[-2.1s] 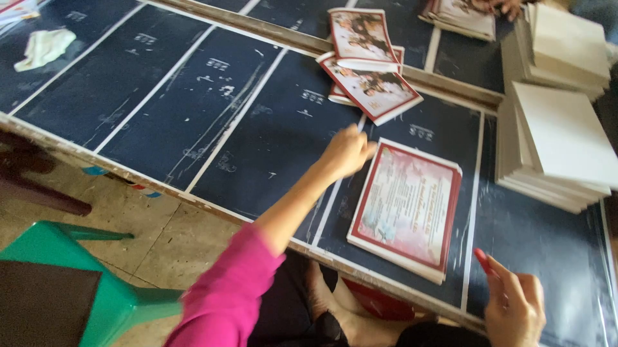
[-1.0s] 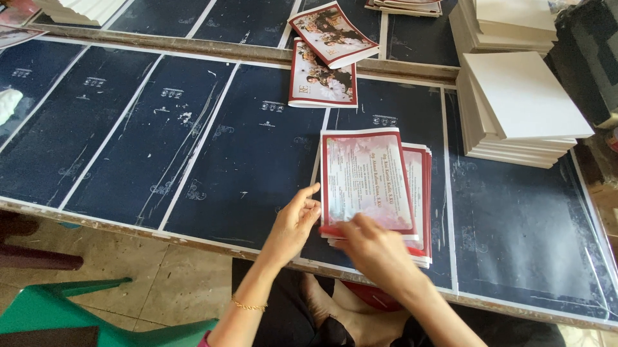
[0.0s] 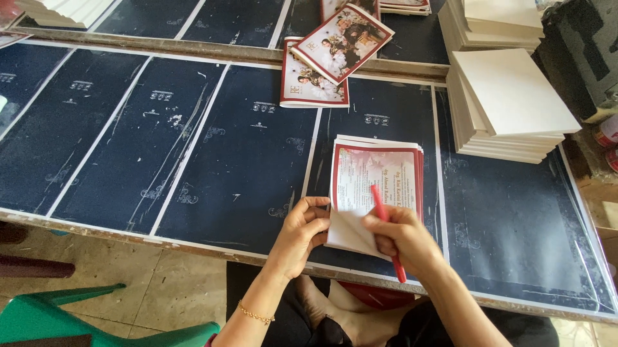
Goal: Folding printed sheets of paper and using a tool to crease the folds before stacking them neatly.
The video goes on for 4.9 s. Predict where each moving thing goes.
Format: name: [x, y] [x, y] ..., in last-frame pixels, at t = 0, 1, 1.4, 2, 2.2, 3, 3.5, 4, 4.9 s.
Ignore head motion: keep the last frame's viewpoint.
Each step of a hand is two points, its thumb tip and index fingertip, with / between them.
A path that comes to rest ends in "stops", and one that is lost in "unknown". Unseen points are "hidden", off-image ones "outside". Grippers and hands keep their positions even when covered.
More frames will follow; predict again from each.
red creasing tool: [388, 232] [568, 111] [604, 99] [450, 243] [450, 240] [447, 237] [482, 304] [421, 253] [428, 174]
red-bordered folded printed sheet: [375, 193] [416, 207] [456, 203] [456, 203] [456, 203] [456, 203] [449, 201] [374, 190] [374, 198]
white insert board: [515, 92] [509, 91] [534, 60] [385, 188] [378, 192] [367, 199] [368, 197] hidden hidden
left hand: [331, 220]/[329, 202] [319, 229]/[325, 204] [319, 207]/[321, 203] [334, 223]/[331, 191] [330, 221]/[330, 194] [337, 239]/[336, 201] [335, 234]/[336, 198] [327, 216]/[332, 186] [333, 229]/[337, 201]
right hand: [364, 221]/[367, 226] [528, 117]/[565, 135] [567, 110]/[583, 105] [417, 239]/[428, 237] [416, 235]/[426, 232] [424, 234]/[425, 228] [456, 281]/[462, 252] [383, 251]/[386, 220] [413, 168]/[412, 161]

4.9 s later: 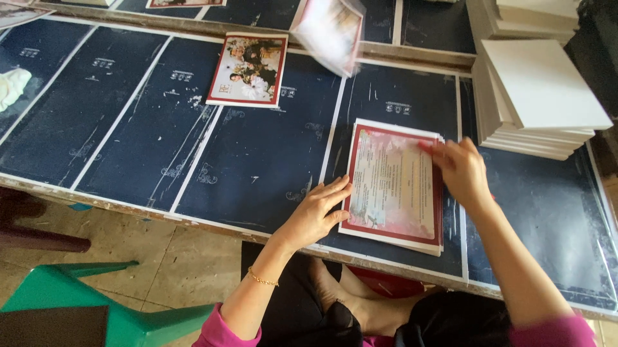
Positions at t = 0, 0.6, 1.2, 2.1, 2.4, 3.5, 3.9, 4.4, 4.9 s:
red creasing tool: [450, 164] [424, 137] [481, 237] [412, 241] [355, 234] outside [616, 102] [494, 201] [474, 237]
red-bordered folded printed sheet: [248, 69] [248, 69] [248, 69] [354, 175] [374, 171] [436, 193] [438, 189] [479, 196] [479, 196]
white insert board: [544, 84] [544, 84] [544, 84] [544, 84] [544, 84] [544, 84] [548, 82] [410, 152] [391, 181]
left hand: [351, 214]/[356, 187] [351, 214]/[355, 189] [273, 113]/[276, 107] [319, 206]/[310, 176] [314, 199]/[311, 173] [328, 213]/[332, 198] [334, 214]/[339, 196] [361, 198]/[363, 168] [341, 202]/[346, 176]
right hand: [434, 157]/[434, 150] [410, 130]/[405, 127] [480, 237]/[475, 223] [375, 232]/[379, 211] [340, 220]/[335, 219] [590, 121]/[614, 132] [578, 119]/outside [457, 204]/[482, 204] [430, 232]/[442, 231]

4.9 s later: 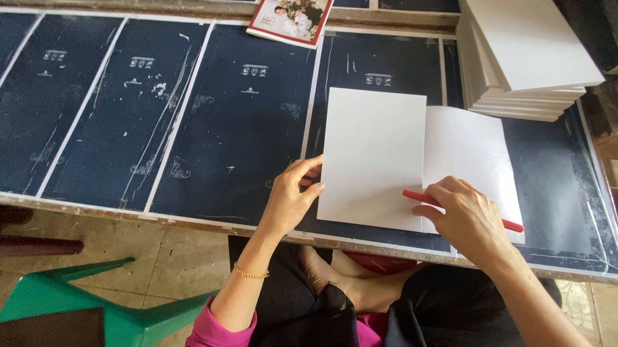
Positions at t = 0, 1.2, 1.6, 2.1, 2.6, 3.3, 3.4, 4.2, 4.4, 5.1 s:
red creasing tool: [462, 210] [488, 281] [426, 225] [422, 215] [402, 202] [405, 105] [338, 119] [416, 231] [446, 221] [405, 197]
red-bordered folded printed sheet: [459, 164] [434, 176] [348, 156] [341, 166] [336, 175] [352, 173] [354, 170] [317, 191] stops
red-bordered folded printed sheet: hidden hidden hidden hidden hidden [301, 50] [301, 50] [301, 50] [307, 49] [380, 151]
white insert board: [373, 159] [366, 166] [324, 163] hidden hidden hidden hidden hidden hidden hidden
left hand: [322, 186]/[325, 158] [336, 202]/[334, 163] [324, 180]/[332, 172] [328, 204]/[331, 169] [333, 204]/[333, 173] [331, 204]/[334, 176] [331, 203]/[334, 177] [317, 155]/[321, 151] [283, 81]/[250, 79] [317, 168]/[314, 150]
right hand: [416, 209]/[429, 206] [470, 252]/[449, 238] [399, 215]/[387, 190] [373, 215]/[374, 189] [379, 214]/[379, 190] [393, 110]/[391, 101] [338, 117]/[332, 113] [416, 231]/[405, 217] [452, 225]/[445, 212] [373, 196]/[376, 179]

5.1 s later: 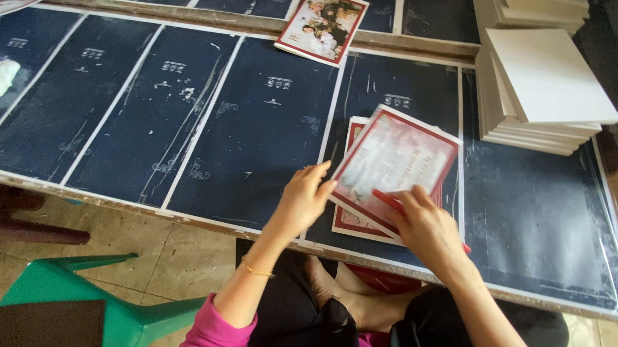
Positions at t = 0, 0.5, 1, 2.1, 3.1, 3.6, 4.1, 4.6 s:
red creasing tool: [417, 219] [349, 224] [547, 239] hidden [467, 233] [465, 231] [501, 314] [425, 240]
red-bordered folded printed sheet: [396, 172] [390, 184] [417, 176] [470, 195] [470, 195] [470, 195] [467, 199] [390, 177]
white insert board: [550, 75] [550, 75] [550, 75] [584, 58] [388, 182] [386, 187] [386, 185] hidden
left hand: [333, 182]/[331, 165] [340, 204]/[340, 195] [330, 206]/[329, 187] [336, 196]/[344, 197] [338, 209]/[339, 179] [346, 224]/[347, 184] [346, 218]/[350, 178] [337, 190]/[343, 162]
right hand: [386, 215]/[390, 199] [364, 227]/[362, 226] [524, 221]/[532, 239] outside [427, 229]/[446, 230] [427, 229]/[429, 212] [482, 286]/[472, 261] [385, 238]/[388, 207]

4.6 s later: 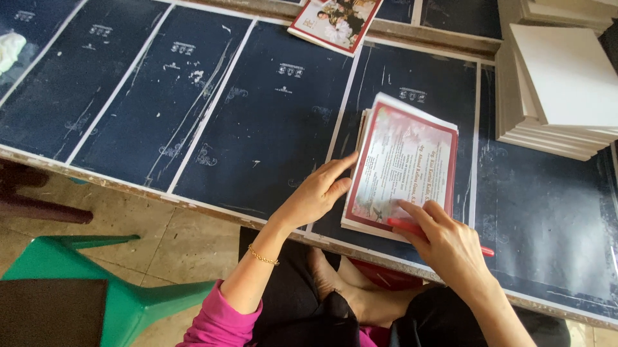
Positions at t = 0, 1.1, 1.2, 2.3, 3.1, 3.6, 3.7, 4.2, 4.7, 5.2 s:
red creasing tool: [437, 237] [383, 158] [413, 152] [391, 103] [388, 247] [398, 229] [418, 221] [597, 261] outside [607, 171]
red-bordered folded printed sheet: hidden [436, 30] [436, 30] [401, 72] [397, 169] [412, 174] [409, 176] [443, 195] [445, 199] [489, 198]
white insert board: [569, 75] [569, 75] [569, 75] [569, 75] [569, 75] [569, 75] [569, 75] [569, 75] [567, 79] [527, 75]
left hand: [349, 183]/[357, 153] [356, 207]/[362, 180] [355, 207]/[362, 180] [356, 203]/[360, 174] [348, 202]/[358, 181] [368, 203]/[376, 191] [365, 209]/[371, 191] [340, 216]/[345, 187] [335, 214]/[345, 193] [366, 181]/[370, 155]
right hand: [396, 233]/[400, 201] [369, 145]/[358, 139] [385, 136]/[375, 134] [372, 98]/[374, 101] [368, 232]/[366, 214] [395, 226]/[399, 233] [390, 230]/[424, 244] [568, 264]/[592, 280] [591, 112]/outside [557, 157]/[583, 141]

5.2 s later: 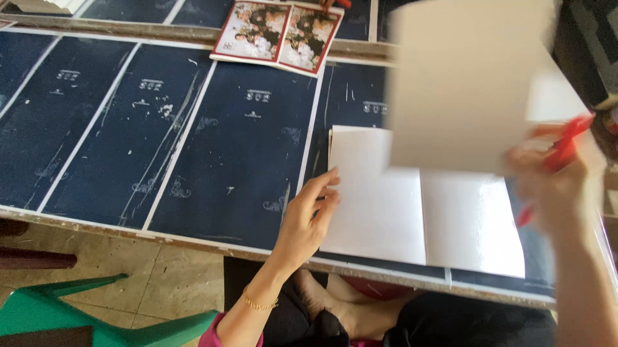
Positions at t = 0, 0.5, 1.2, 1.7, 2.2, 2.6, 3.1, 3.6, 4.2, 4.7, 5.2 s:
red creasing tool: [555, 164] [461, 238] [459, 237] [473, 296] [424, 252] [419, 239] [408, 251] [349, 163] [432, 255] [461, 230] [505, 197]
red-bordered folded printed sheet: [423, 207] [423, 207] [423, 207] [423, 207] [371, 186] [370, 191] [373, 192] [375, 196] [370, 195] [380, 195] [423, 186]
white insert board: [468, 85] [382, 189] [370, 196] [370, 198] [323, 198] hidden hidden hidden hidden hidden hidden
stack of folded printed cards: [378, 193] [378, 193] [378, 193] [378, 193] [378, 193] [378, 193] [378, 193] [378, 193] [378, 193] [383, 195] [433, 167]
left hand: [337, 197]/[338, 171] [330, 223]/[330, 193] [334, 231]/[337, 198] [331, 229]/[334, 197] [329, 220]/[335, 191] [332, 232]/[335, 197] [334, 233]/[337, 199] [339, 232]/[340, 202] [334, 231]/[337, 201] [340, 185]/[323, 168] [353, 186]/[362, 147]
right hand: [510, 156]/[530, 138] [422, 236]/[437, 234] [422, 235]/[418, 212] [443, 292]/[420, 281] [419, 245]/[389, 216] [374, 241]/[377, 213] [394, 247]/[366, 227] [325, 155]/[318, 149] [411, 247]/[392, 231] [438, 192]/[431, 207] [464, 194]/[504, 175]

